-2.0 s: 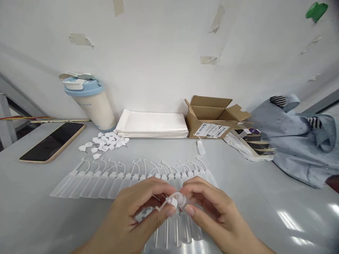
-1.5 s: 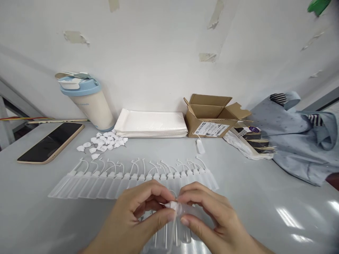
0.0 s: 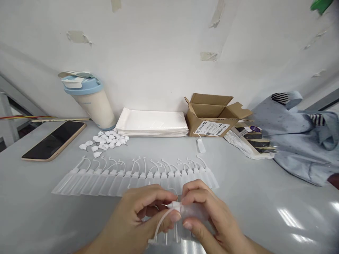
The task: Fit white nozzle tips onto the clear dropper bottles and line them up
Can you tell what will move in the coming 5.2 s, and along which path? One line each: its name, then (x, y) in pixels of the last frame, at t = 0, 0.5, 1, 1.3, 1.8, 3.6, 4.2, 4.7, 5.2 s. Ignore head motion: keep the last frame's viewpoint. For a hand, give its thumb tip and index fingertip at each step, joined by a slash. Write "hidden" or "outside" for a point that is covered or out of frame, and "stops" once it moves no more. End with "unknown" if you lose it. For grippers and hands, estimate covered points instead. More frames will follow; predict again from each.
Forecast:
clear dropper bottle: (193, 211) (193, 207) (194, 214) (196, 210) (196, 216) (190, 204) (202, 147) (206, 145) (206, 145)
white nozzle tip: (175, 207) (176, 211) (176, 213) (179, 216) (177, 214) hidden (198, 142) stops
left hand: (179, 214)/(180, 210) (169, 215)/(183, 211) (179, 217)/(179, 222) (171, 222)/(181, 220) (181, 217)/(179, 224) unknown
right hand: (185, 221)/(181, 210) (186, 206)/(185, 205) (189, 222)/(186, 216) (183, 206)/(188, 204) (186, 245)/(188, 210) (186, 200)/(175, 197) (203, 149)/(202, 136) (212, 158)/(214, 165) (213, 169)/(217, 175)

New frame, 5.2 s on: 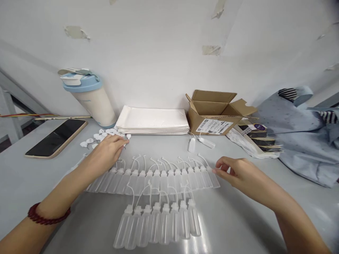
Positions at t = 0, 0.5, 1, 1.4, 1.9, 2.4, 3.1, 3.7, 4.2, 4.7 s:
clear dropper bottle: (214, 179) (214, 177) (210, 163) (182, 200) (181, 206) (179, 211) (177, 212) (179, 211) (184, 206) (185, 200)
white nozzle tip: hidden (126, 141) (148, 162) (170, 192) (171, 192) (170, 196) (169, 202) (169, 200) (169, 203) (168, 196)
left hand: (123, 143)/(129, 143) (126, 142)/(129, 140) (150, 159)/(146, 161) (171, 192)/(174, 191) (171, 193)/(174, 195) (170, 195)/(175, 200) (170, 201)/(175, 204) (171, 201)/(168, 208) (171, 202)/(168, 210) (168, 200)/(172, 200)
right hand: (215, 168)/(219, 174) (213, 172)/(216, 179) (209, 164)/(211, 165) (183, 207)/(181, 200) (181, 211)/(177, 201) (178, 215)/(170, 208) (175, 222)/(168, 210) (174, 215)/(168, 207) (179, 212)/(173, 202) (184, 210)/(179, 192)

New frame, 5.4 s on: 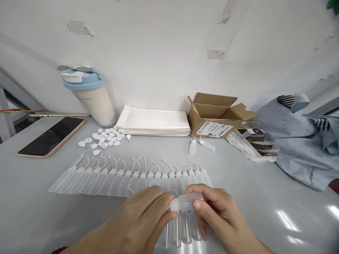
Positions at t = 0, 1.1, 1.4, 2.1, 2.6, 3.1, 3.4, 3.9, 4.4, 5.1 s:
clear dropper bottle: (190, 202) (208, 152) stops
clear dropper bottle: (207, 179) (207, 179) (207, 179) (207, 179) (210, 181) (211, 173) (207, 177) (184, 205) (187, 204) (189, 206)
white nozzle tip: (174, 205) (202, 147) stops
white nozzle tip: hidden hidden (94, 147) (101, 147) (106, 142) (117, 142) (155, 176) (174, 193) (174, 194) (174, 199)
left hand: (169, 209)/(176, 211) (119, 141)/(125, 140) (94, 140)/(93, 145) (103, 145)/(98, 150) (109, 141)/(103, 145) (120, 141)/(114, 143) (153, 174)/(150, 174) (176, 192)/(174, 194) (172, 196)/(174, 200) (172, 200)/(173, 202)
right hand: (190, 197)/(180, 206) (211, 153)/(210, 149) (214, 159)/(212, 162) (211, 173)/(212, 182) (209, 176)/(214, 189) (208, 168)/(211, 176) (204, 176)/(203, 178) (182, 211)/(181, 206) (184, 210)/(177, 199) (185, 209)/(175, 200)

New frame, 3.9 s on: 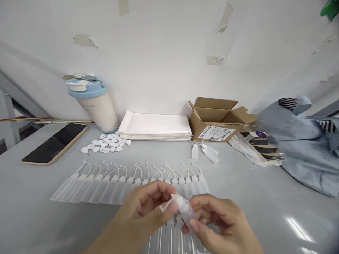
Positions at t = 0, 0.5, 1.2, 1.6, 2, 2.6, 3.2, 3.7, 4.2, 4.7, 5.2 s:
clear dropper bottle: (189, 215) (192, 214) (194, 215) (193, 224) (192, 224) (191, 223) (193, 224) (193, 221) (194, 216) (196, 221) (198, 220)
white nozzle tip: (178, 201) (178, 203) (178, 208) (177, 216) (176, 215) (176, 215) (178, 218) (177, 218) (177, 215) (181, 225) (181, 225)
left hand: (180, 201)/(177, 202) (176, 205)/(178, 209) (176, 209)/(177, 211) (179, 215)/(176, 219) (175, 221)/(182, 221) (178, 219)/(180, 217) (183, 215)/(179, 226) (176, 224)/(183, 219) (178, 216)/(181, 219) (180, 235)/(178, 227) (178, 230)/(177, 230)
right hand: (186, 221)/(185, 215) (189, 220)/(181, 208) (190, 218)/(179, 209) (190, 218)/(177, 222) (187, 217)/(176, 221) (187, 218)/(176, 221) (189, 226)/(178, 221) (187, 218)/(180, 218) (195, 230)/(188, 209) (199, 218)/(186, 221) (192, 214)/(187, 228)

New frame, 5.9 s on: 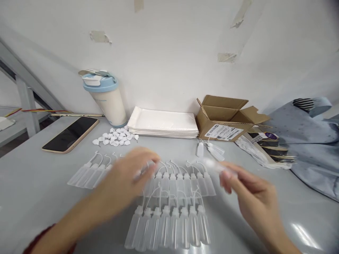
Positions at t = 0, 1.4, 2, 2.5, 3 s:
clear dropper bottle: (219, 168) (214, 153) stops
clear dropper bottle: (209, 185) (213, 183) (197, 219) (196, 221) (197, 219)
white nozzle tip: (208, 162) (210, 147) stops
white nozzle tip: hidden (132, 143) (181, 204) (178, 209) (179, 212)
left hand: (153, 165)/(156, 163) (128, 143)/(130, 143) (175, 200)/(182, 200) (182, 212)/(183, 210) (186, 224)/(181, 205)
right hand: (222, 171)/(213, 170) (212, 179)/(219, 191) (194, 221)/(196, 220) (191, 225)/(188, 218) (195, 219)/(187, 208)

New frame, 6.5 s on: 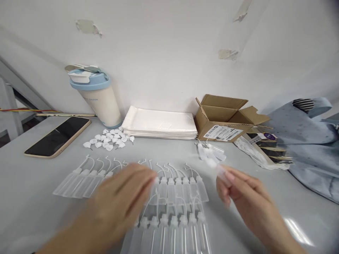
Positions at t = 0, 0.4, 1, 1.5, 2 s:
clear dropper bottle: (221, 173) (224, 149) (221, 156) stops
white nozzle tip: (211, 163) (218, 143) (214, 151) hidden hidden
white nozzle tip: (87, 145) (87, 145) (86, 147) (108, 143) (145, 167)
left hand: (146, 179)/(154, 176) (83, 139)/(88, 139) (88, 140)/(92, 144) (105, 144)/(98, 144) (142, 172)/(139, 167)
right hand: (223, 174)/(215, 187) (224, 156)/(225, 146) (222, 156)/(219, 155) (210, 193)/(199, 178) (207, 202)/(194, 177)

